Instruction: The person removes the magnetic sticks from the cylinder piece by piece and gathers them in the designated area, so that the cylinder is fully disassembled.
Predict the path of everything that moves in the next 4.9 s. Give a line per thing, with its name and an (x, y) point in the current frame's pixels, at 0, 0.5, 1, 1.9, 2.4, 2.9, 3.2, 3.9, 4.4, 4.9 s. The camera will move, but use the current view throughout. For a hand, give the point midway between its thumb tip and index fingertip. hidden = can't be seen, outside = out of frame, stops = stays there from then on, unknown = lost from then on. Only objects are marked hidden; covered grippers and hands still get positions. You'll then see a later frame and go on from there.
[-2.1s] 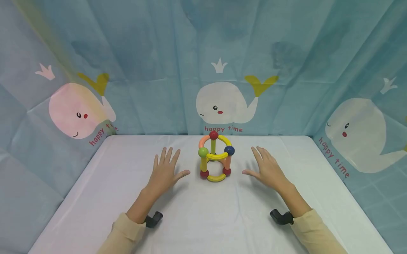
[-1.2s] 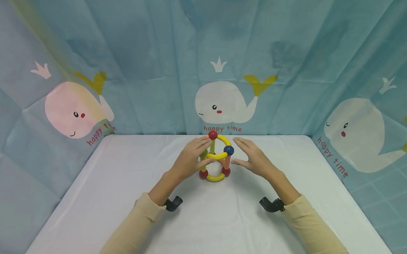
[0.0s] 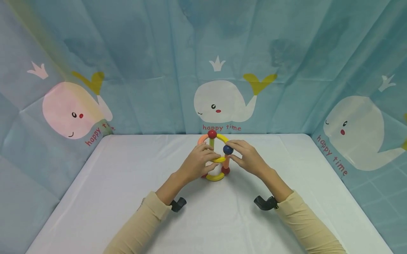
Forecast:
curved yellow magnetic stick: (217, 159) (212, 162) (211, 161) (211, 161) (219, 165) (231, 168) stops
green magnetic ball: (202, 151) (202, 151) (202, 151) (202, 152) (209, 159) (222, 165) stops
straight yellow magnetic stick: (202, 165) (202, 165) (202, 165) (203, 163) (209, 171) (221, 176) stops
curved orange magnetic stick: (202, 139) (202, 139) (202, 139) (202, 140) (202, 147) (208, 159) (208, 160) (205, 154) stops
left hand: (215, 162) (214, 162) (201, 153) (201, 165) (208, 173) (219, 180) (220, 180) (191, 165) (207, 157) (221, 167)
right hand: (224, 151) (224, 151) (227, 151) (221, 162) (224, 161) (225, 159) (225, 159) (235, 159) (233, 164) (227, 168)

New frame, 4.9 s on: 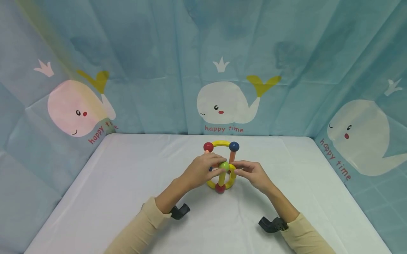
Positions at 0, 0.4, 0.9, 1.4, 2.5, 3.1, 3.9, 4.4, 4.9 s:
curved yellow magnetic stick: (233, 169) (233, 169) (246, 164) (259, 152) (257, 146) (257, 147) stops
right hand: (229, 169) (229, 170) (241, 164) (255, 154) (254, 147) (255, 148) (248, 157) (231, 166) (222, 167)

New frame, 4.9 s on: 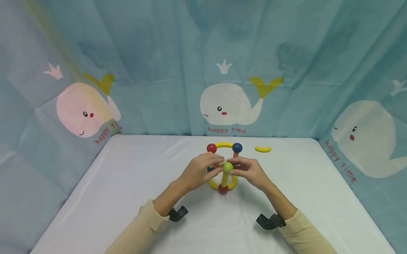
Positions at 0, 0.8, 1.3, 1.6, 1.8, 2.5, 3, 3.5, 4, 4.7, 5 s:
left hand: (219, 167) (207, 162) (211, 161) (211, 160) (211, 160) (210, 162) (208, 162) (206, 162) (205, 162) (220, 184) (225, 183)

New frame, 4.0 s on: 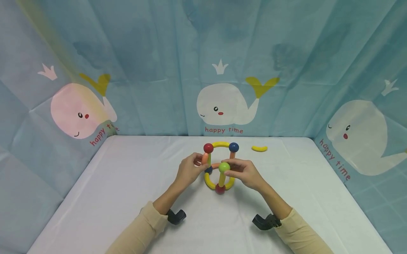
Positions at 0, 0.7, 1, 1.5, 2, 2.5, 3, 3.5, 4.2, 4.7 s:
green magnetic ball: (225, 167) (225, 167) (225, 167) (224, 167) (236, 150) (250, 145) (248, 145) (239, 146) (222, 149) (221, 149)
left hand: (202, 162) (217, 183) (222, 182) stops
right hand: (219, 170) (219, 170) (219, 170) (220, 169) (233, 152) (246, 147) (244, 145) (233, 147) (219, 147) (217, 147)

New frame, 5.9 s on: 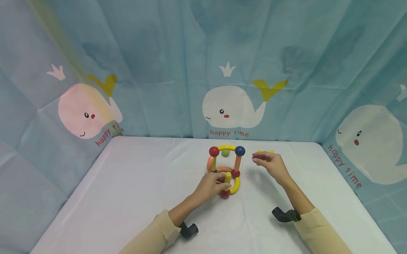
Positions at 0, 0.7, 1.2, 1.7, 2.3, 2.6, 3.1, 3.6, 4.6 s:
straight yellow magnetic stick: (227, 181) (227, 181) (227, 181) (227, 181) (226, 183) (226, 184) (226, 184) (228, 187) (248, 180)
left hand: (227, 186) (227, 185) (227, 186) (222, 188) (222, 195) stops
right hand: (250, 158) (232, 175) (224, 180) (224, 181) (223, 182) (222, 183) (222, 183) (223, 183) (240, 179)

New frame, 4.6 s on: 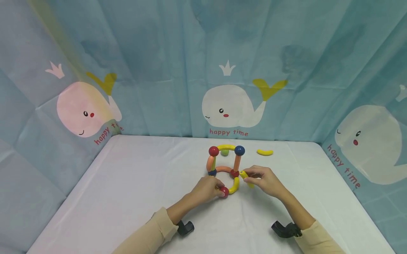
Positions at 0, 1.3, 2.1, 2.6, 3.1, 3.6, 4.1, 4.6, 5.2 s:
straight yellow magnetic stick: (247, 179) (267, 162) (268, 165) (274, 164) stops
left hand: (221, 194) (221, 194) (221, 194) (221, 194) (221, 194) (219, 187) (205, 163) stops
right hand: (239, 178) (262, 165) (262, 167) (260, 163) (257, 153) (252, 146) (238, 143) (214, 151) (208, 154)

